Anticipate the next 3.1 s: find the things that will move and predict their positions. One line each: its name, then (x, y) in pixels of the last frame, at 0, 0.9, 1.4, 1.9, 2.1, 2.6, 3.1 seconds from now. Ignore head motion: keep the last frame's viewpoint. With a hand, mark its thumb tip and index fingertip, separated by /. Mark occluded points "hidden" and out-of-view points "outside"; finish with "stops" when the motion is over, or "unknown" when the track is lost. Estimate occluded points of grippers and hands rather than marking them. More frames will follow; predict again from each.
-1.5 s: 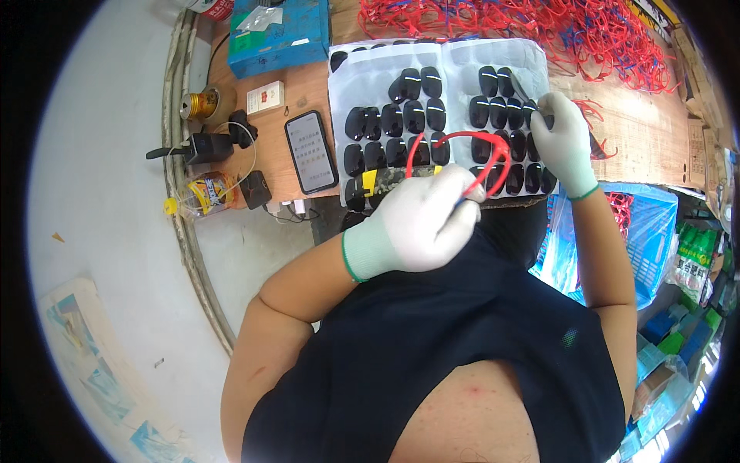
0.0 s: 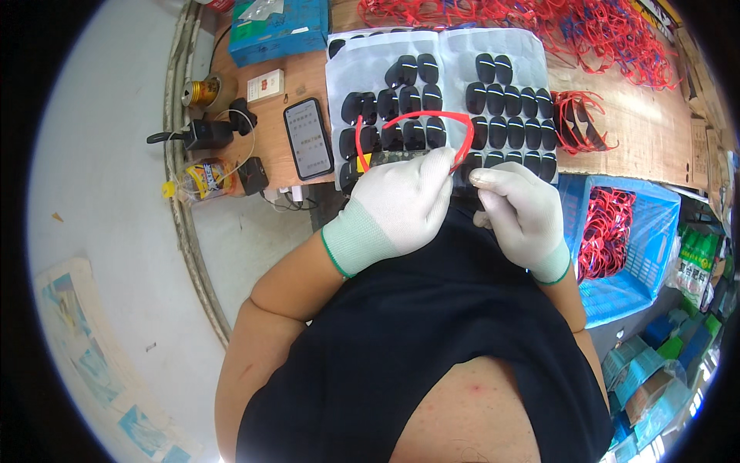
red and blue glasses frame: (454, 146) (474, 175) (460, 187) (524, 177) (516, 205) (469, 155) (493, 141)
dark sunglass lens: (472, 170) (476, 195) (468, 199) (525, 203) (519, 226) (468, 197) (483, 171)
dark sunglass lens: (393, 75) (393, 75) (393, 75) (393, 75) (393, 75) (425, 103) (462, 141)
left hand: (444, 179)/(450, 151) (463, 212)/(467, 203) (447, 224)/(458, 196) (490, 227)/(513, 192) (476, 245)/(511, 207) (394, 74)/(374, 60) (470, 145)/(467, 131)
right hand: (486, 190)/(474, 177) (493, 175)/(475, 192) (470, 218)/(459, 212) (519, 217)/(514, 211) (520, 228)/(539, 171) (472, 226)/(478, 148) (489, 188)/(495, 158)

